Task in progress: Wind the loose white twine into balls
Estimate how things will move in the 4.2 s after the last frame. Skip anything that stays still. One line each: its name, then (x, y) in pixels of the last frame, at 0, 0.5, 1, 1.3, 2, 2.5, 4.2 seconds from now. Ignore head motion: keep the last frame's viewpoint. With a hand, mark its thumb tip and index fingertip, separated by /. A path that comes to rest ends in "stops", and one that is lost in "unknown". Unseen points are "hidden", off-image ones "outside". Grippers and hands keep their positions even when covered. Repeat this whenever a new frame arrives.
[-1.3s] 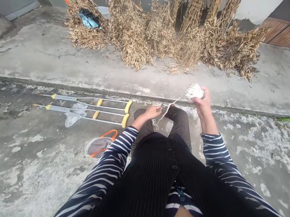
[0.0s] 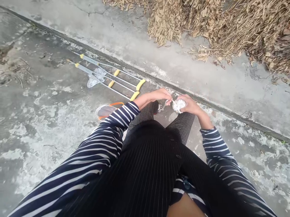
ball of white twine: (179, 105) (178, 107) (177, 109) (176, 113) (186, 100) (179, 104) (197, 79)
left hand: (172, 101)/(168, 105) (173, 95)/(168, 99) (173, 101)/(176, 101) (169, 103)/(167, 103) (165, 108)/(162, 109) (170, 95)/(163, 100) (175, 102)/(171, 105)
right hand: (181, 110)/(177, 101) (181, 113)/(179, 97) (180, 111)/(177, 103) (181, 115)/(175, 106) (186, 107)/(185, 95) (181, 110)/(180, 97) (188, 85)/(200, 73)

